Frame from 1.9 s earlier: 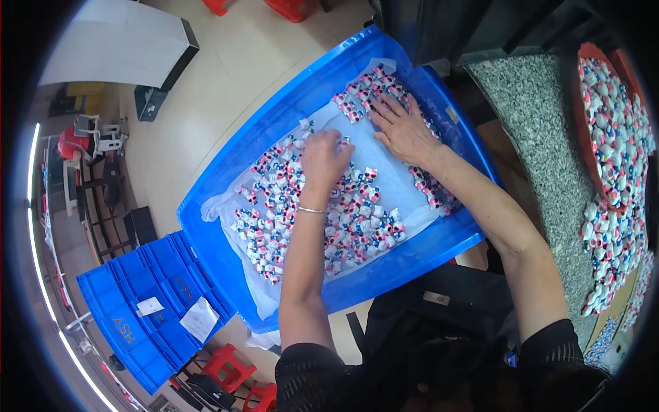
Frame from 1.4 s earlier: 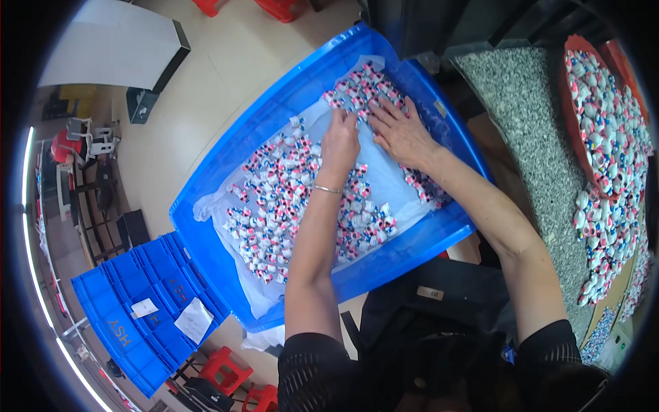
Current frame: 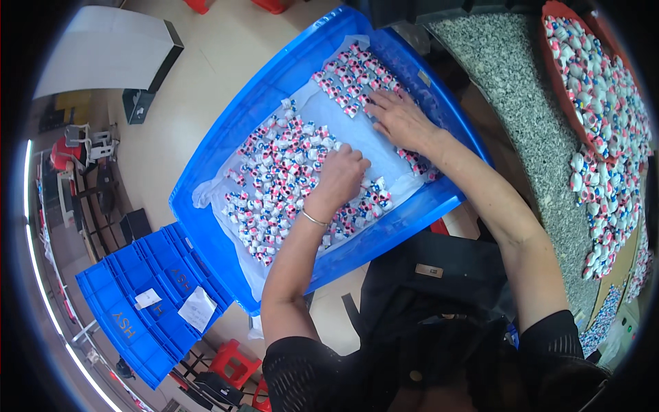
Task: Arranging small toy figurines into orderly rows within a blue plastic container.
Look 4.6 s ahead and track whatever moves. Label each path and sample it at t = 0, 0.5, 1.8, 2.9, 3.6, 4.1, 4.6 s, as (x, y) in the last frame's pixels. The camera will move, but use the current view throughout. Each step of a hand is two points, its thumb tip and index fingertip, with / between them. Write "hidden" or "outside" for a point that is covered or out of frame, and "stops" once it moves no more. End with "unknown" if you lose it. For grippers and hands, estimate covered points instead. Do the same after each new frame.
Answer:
white, pink and blue toy figurine: hidden (362, 139) (358, 119) stops
left hand: (358, 173)/(364, 168) (367, 139)/(360, 134) (323, 131)/(330, 121) (372, 143)/(368, 130) (346, 140)/(343, 129) (378, 152)/(376, 144) (355, 176)/(373, 168)
right hand: (378, 125)/(368, 106) (381, 133)/(371, 114) (385, 129)/(375, 112) (387, 135)/(381, 120) unknown

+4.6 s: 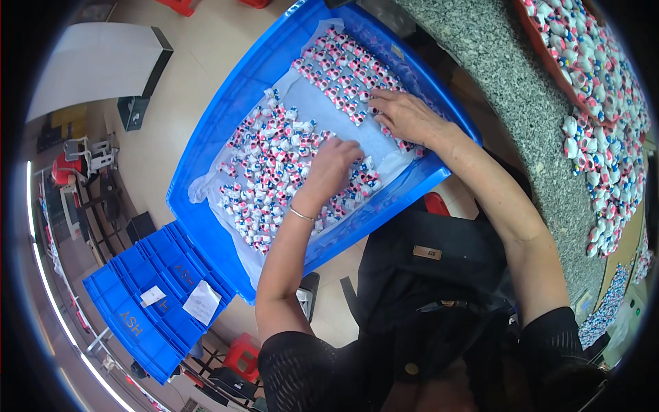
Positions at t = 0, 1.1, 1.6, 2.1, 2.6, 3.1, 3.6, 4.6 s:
white, pink and blue toy figurine: hidden hidden (368, 150) (376, 139) (377, 139) (377, 139) (377, 139) hidden
white, pink and blue toy figurine: hidden (326, 138) (326, 138) (326, 138) (355, 137) (385, 138) (385, 149) hidden
white, pink and blue toy figurine: hidden hidden hidden hidden hidden hidden (372, 185) (394, 159)
left hand: (342, 159)/(359, 150) (363, 167)/(369, 157) (370, 153)/(364, 145) (374, 149)/(370, 141) (326, 141)/(327, 129) (379, 162)/(389, 152) (361, 182)/(377, 175) (390, 170)/(392, 157)
right hand: (378, 118)/(371, 105) (393, 146)/(382, 135) (397, 150)/(389, 136) (397, 150)/(390, 136) (397, 147)/(389, 131) (395, 143)/(392, 131) (396, 140)/(394, 129) (409, 150)/(403, 135)

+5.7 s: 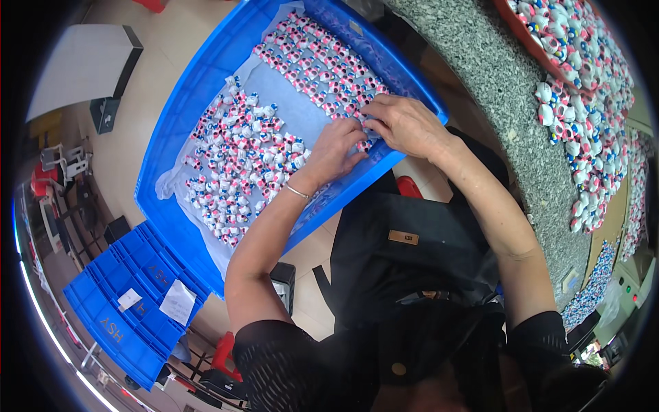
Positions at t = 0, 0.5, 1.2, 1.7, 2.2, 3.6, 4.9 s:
white, pink and blue toy figurine: hidden hidden (275, 107) (257, 73) (254, 62) stops
left hand: (363, 157)/(368, 139) (362, 153)/(369, 143) (296, 122)/(283, 124) (262, 80)/(255, 72) (252, 69)/(252, 60) (266, 71)/(258, 63) (272, 86)/(268, 76)

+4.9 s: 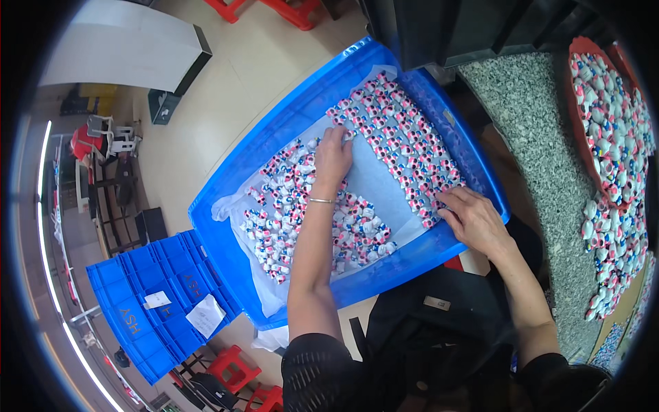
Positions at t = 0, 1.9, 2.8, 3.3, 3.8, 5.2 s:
left hand: (348, 143)/(346, 132) (356, 152)/(355, 146) (353, 146)/(344, 144) (317, 150)/(315, 145) (348, 153)/(347, 149) (367, 174)/(366, 167)

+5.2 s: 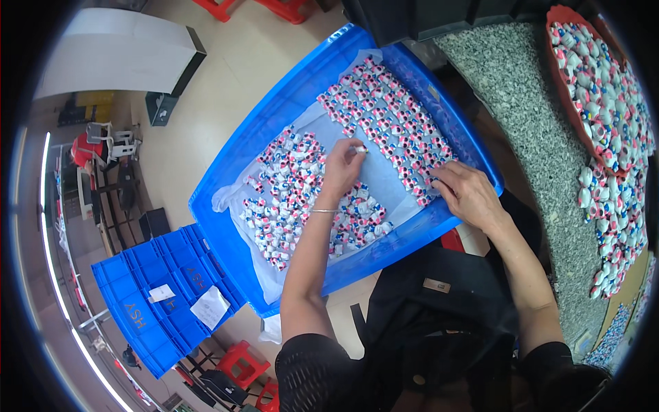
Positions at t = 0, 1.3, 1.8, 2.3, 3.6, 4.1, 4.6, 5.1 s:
left hand: (363, 156)/(361, 149) (341, 147)/(336, 135) (366, 163)/(369, 151) (371, 158)/(376, 150) (362, 174)/(367, 167) (382, 177)/(378, 162) (361, 175)/(357, 163) (369, 191)/(371, 179)
right hand: (438, 184)/(436, 174) (381, 170)/(376, 165) (388, 154)/(384, 150) (395, 168)/(392, 164) (403, 167)/(396, 158) (410, 177)/(406, 168) (412, 182)/(408, 176) (410, 182)/(404, 172)

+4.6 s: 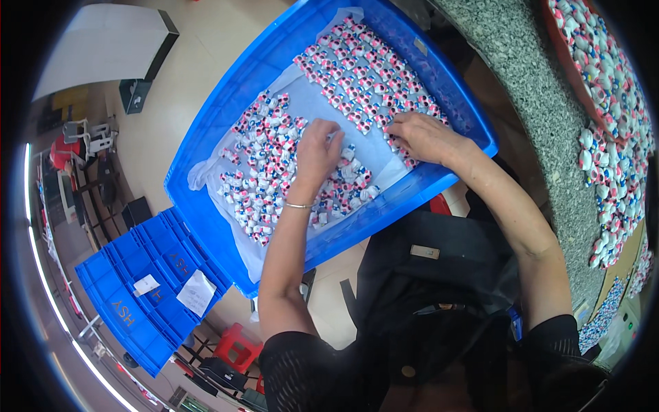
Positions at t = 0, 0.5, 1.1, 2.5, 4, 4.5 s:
left hand: (343, 138)/(338, 126) (352, 155)/(353, 143) (367, 155)/(370, 141) (375, 167)/(378, 160) (386, 181)/(388, 173) (386, 172)/(388, 163)

